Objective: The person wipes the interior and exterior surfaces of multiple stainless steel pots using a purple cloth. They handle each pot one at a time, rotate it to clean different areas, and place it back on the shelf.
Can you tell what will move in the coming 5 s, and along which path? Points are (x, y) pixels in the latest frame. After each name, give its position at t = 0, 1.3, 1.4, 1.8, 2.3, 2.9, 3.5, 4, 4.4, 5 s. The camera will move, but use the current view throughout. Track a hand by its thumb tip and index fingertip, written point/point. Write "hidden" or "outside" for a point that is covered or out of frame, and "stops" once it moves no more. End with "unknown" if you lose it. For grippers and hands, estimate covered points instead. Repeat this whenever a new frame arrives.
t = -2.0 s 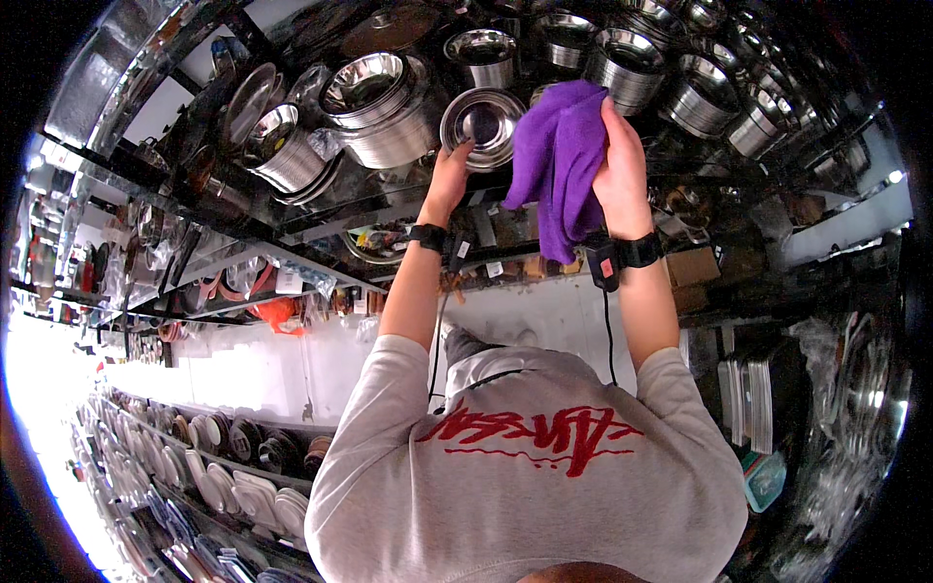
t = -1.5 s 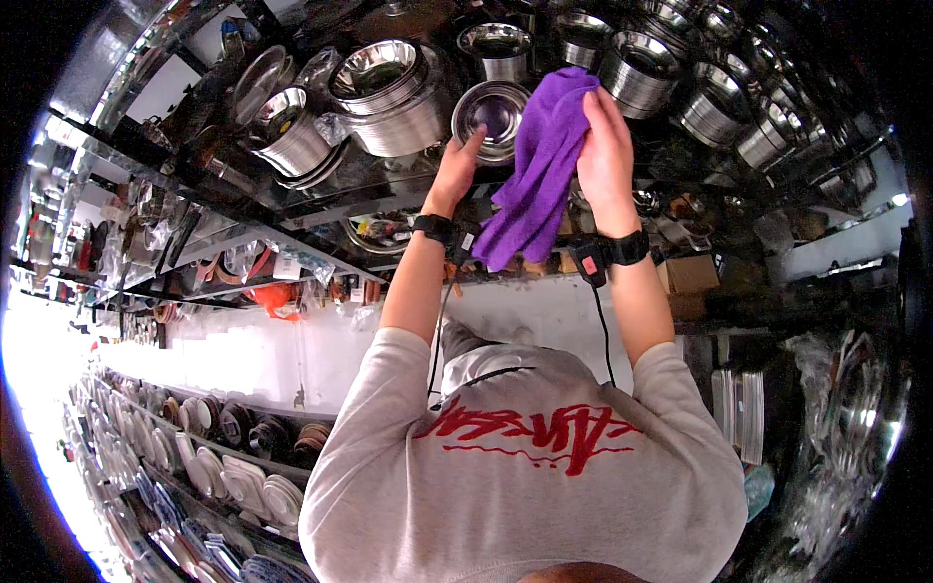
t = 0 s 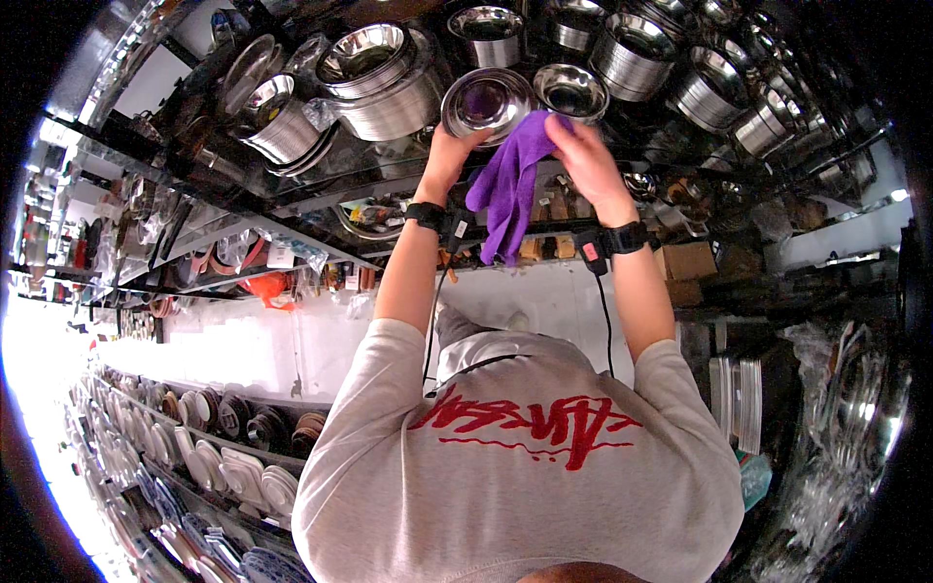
purple cloth: (510, 178) (507, 192) (497, 198) (512, 187) (517, 184) (539, 196) (550, 163) (562, 184) (614, 159) (605, 172)
small stainless steel bowl: (488, 106) (479, 97) (482, 101) (491, 105) (504, 115) (532, 127) (561, 105) (568, 88) (564, 90) (572, 92)
left hand: (489, 130)/(482, 111) (452, 104)/(469, 103) (453, 106)/(470, 103) (462, 93)/(463, 83) (472, 108)/(489, 77) (511, 132)/(524, 121) (554, 138)/(556, 116) (567, 135)/(580, 119) (562, 116)/(574, 105) (489, 48)/(482, 42)
right hand: (552, 121)/(531, 126) (481, 152)/(496, 133) (472, 168)/(483, 144) (513, 157)/(510, 134) (526, 161)/(521, 149) (556, 113)/(559, 100) (567, 88)/(581, 62) (604, 108)/(589, 107) (655, 128)/(639, 121) (635, 125)/(633, 129)

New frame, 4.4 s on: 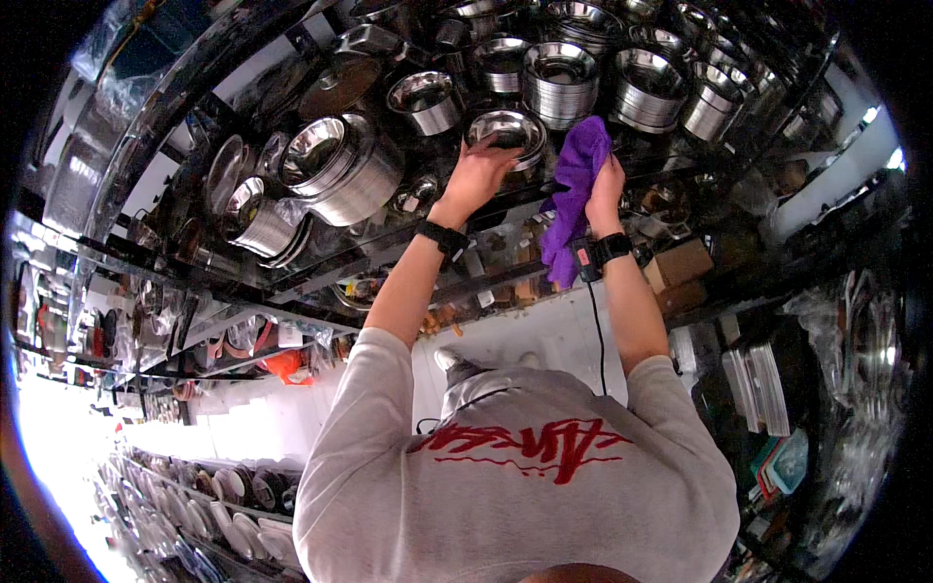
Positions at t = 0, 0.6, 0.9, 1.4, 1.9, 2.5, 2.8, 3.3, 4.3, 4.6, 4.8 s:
purple cloth: (574, 189) (566, 205) (566, 205) (531, 212) (490, 235) (470, 192) (459, 237) (454, 250) (459, 251) (455, 254) (476, 250)
small stainless steel bowl: (421, 93) (422, 89) (425, 87) (488, 145) (438, 172) (434, 173) (437, 168) (441, 168) (440, 167) (428, 171) (447, 179)
left hand: (511, 163)/(520, 149) (435, 112)/(428, 106) (426, 96)/(426, 93) (466, 196)/(484, 175) (436, 185)/(436, 175) (424, 180)/(432, 173) (423, 183)/(428, 171) (436, 189)/(428, 169) (433, 189)/(431, 172) (414, 186)/(419, 178) (426, 182)/(436, 180)
right hand: (607, 148)/(591, 145) (585, 151)/(586, 155) (586, 151)/(588, 155) (531, 146)/(528, 155) (474, 171)/(489, 172) (466, 163)/(459, 152) (437, 195)/(437, 166) (448, 212)/(447, 185) (446, 215)/(448, 169) (447, 212)/(437, 197) (481, 208)/(467, 199)

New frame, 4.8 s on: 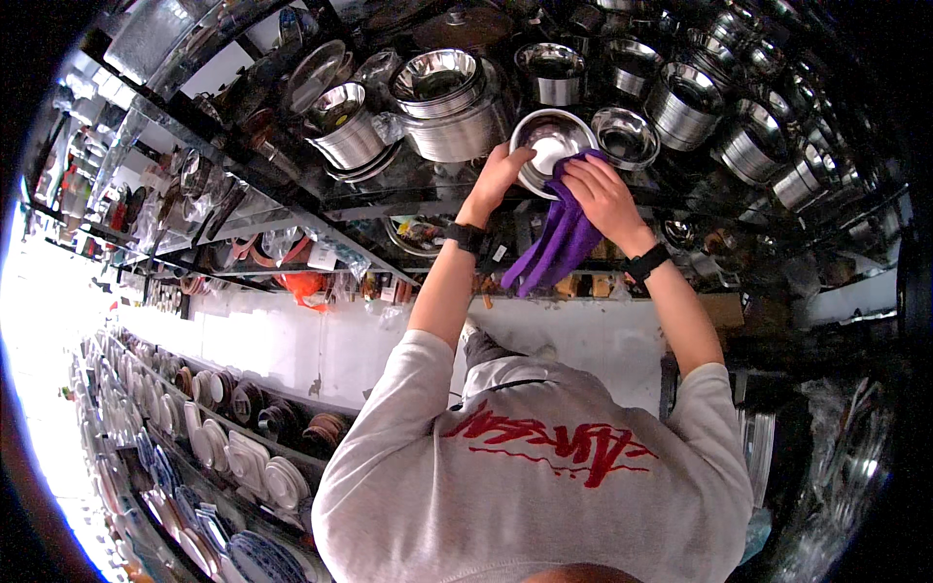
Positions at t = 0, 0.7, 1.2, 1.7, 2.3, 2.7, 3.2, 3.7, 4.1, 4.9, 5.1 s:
purple cloth: (561, 229) (578, 251) (565, 246) (587, 240) (639, 242) (651, 223) (644, 228) (647, 226) (647, 226) (595, 222) (582, 222)
small stainless steel bowl: (554, 152) (571, 186) (581, 155) (591, 150) (552, 58) (546, 59) (624, 120) (627, 135) stops
small stainless steel bowl: (550, 61) (550, 61) (550, 61) (550, 61) (550, 61) (550, 61) (550, 61) (550, 61) (546, 60) (591, 129) (585, 134)
left hand: (531, 148)/(538, 149) (541, 140)/(554, 128) (575, 172)/(598, 167) (582, 207)/(602, 188) (559, 90)/(567, 77) (560, 84)/(560, 76) (616, 148)/(623, 140) (592, 100)/(585, 83) (557, 80)/(541, 82) (563, 174)/(578, 160) (555, 171)/(550, 124)
right hand: (579, 191)/(568, 177) (600, 185)/(602, 173) (586, 154)/(597, 118) (636, 146)/(601, 139) (691, 170)/(691, 172) (676, 169)/(685, 173) (672, 167)/(678, 174) (672, 168)/(682, 170) (671, 167)/(678, 172) (617, 157)/(615, 159) (602, 160)/(603, 164)

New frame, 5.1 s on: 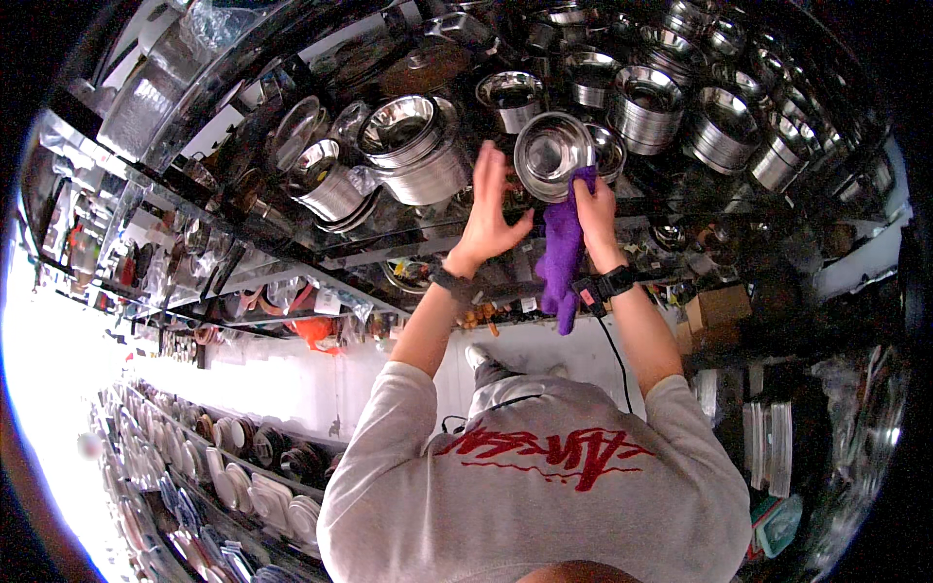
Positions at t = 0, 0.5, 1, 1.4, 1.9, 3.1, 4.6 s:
purple cloth: (563, 243) (552, 238) (555, 195) (540, 212) (528, 253) (527, 257) (528, 237)
small stainless steel bowl: (554, 156) (513, 166) (517, 168) (522, 166) (519, 161) (524, 192) (538, 177)
left hand: (524, 199)/(511, 155) (496, 176)/(500, 172) (502, 174)/(507, 170) (507, 170)/(516, 169) (502, 167)/(514, 165) (505, 181)/(521, 174) (522, 205)/(538, 205)
right hand: (574, 179)/(577, 183) (568, 191)/(575, 188) (574, 152)/(581, 136) (566, 149)/(573, 131) (515, 185)/(524, 163) (530, 232)/(538, 206) (555, 168)/(563, 141)

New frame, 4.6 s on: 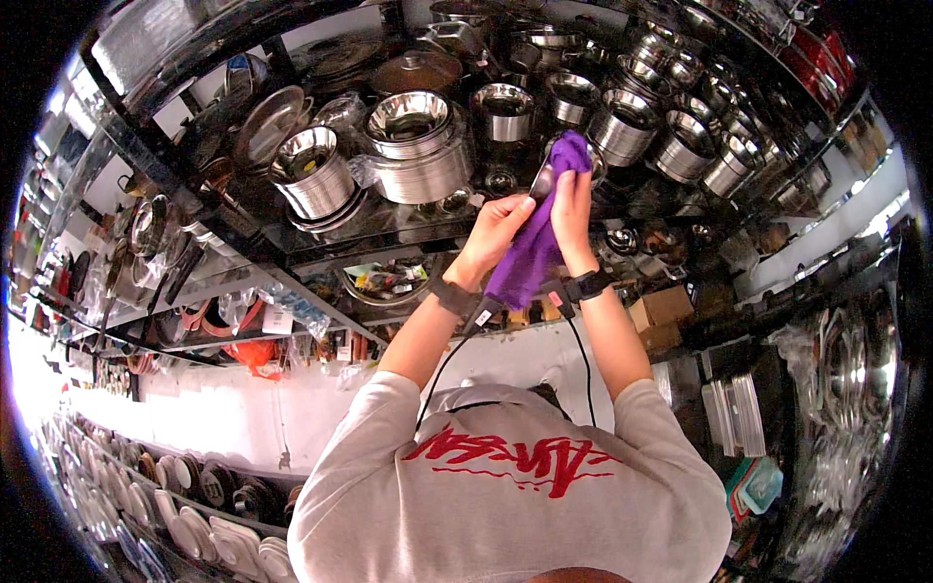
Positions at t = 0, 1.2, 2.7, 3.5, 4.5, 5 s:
purple cloth: (534, 233) (544, 255) (582, 249) (582, 244) (580, 203) (571, 206)
small stainless steel bowl: (545, 178) (581, 186) (614, 158) stops
small stainless steel bowl: (503, 102) (503, 102) (503, 102) (512, 87) (588, 147) (583, 149)
left hand: (528, 204)/(541, 204) (562, 200)/(566, 194) (516, 120)/(507, 110) (528, 93)/(518, 93) (587, 146)/(596, 150) (580, 159)/(584, 162)
right hand: (565, 170)/(567, 148) (589, 179)/(590, 169) (620, 183)/(612, 187) (616, 183)/(612, 181) (600, 133)/(610, 111) (578, 148)/(570, 145)

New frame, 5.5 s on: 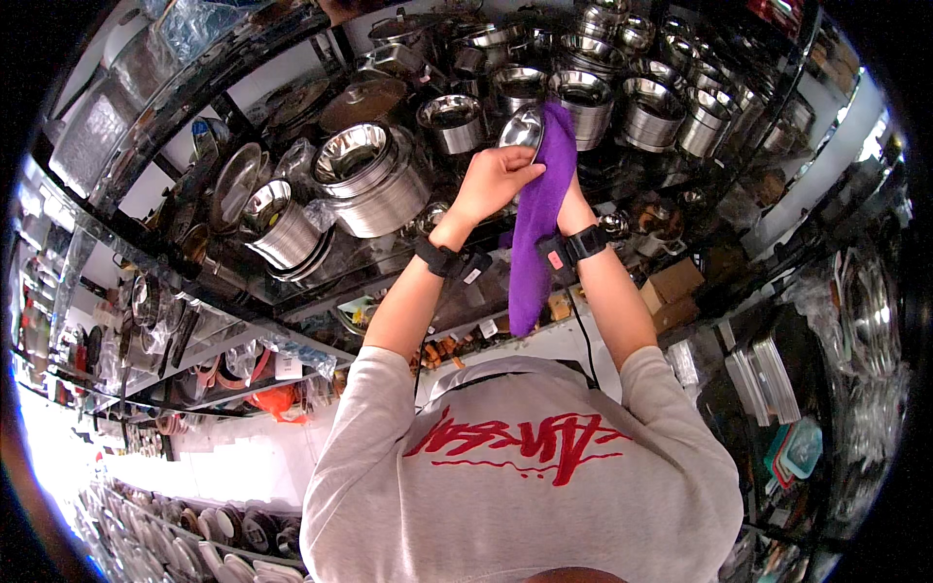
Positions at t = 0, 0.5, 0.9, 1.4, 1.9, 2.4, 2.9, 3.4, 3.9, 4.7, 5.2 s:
purple cloth: (539, 211) (519, 221) (519, 215) (516, 226) (538, 235) (500, 259) (501, 206) (501, 232) (506, 243) (515, 241) (519, 234)
small stainless steel bowl: (523, 137) (502, 124) (504, 132) (516, 164) (505, 167) (469, 180) (469, 174) (465, 155) (477, 152) (484, 168) (485, 192)
left hand: (539, 169)/(536, 157) (510, 149)/(509, 136) (516, 179)/(519, 161) (503, 207)/(506, 198) (468, 186)/(471, 165) (466, 188)/(469, 173) (482, 204)/(466, 157) (447, 167)/(469, 160) (465, 160)/(464, 144) (466, 171)/(469, 158) (446, 160)/(475, 171)
right hand: (544, 132)/(520, 132) (510, 142)/(525, 112) (529, 141)/(517, 137) (539, 152)/(506, 149) (522, 202)/(528, 184) (496, 220)/(494, 196) (507, 163)/(506, 134) (478, 203)/(481, 167) (498, 208)/(486, 183) (511, 211)/(499, 196) (516, 210)/(519, 193)

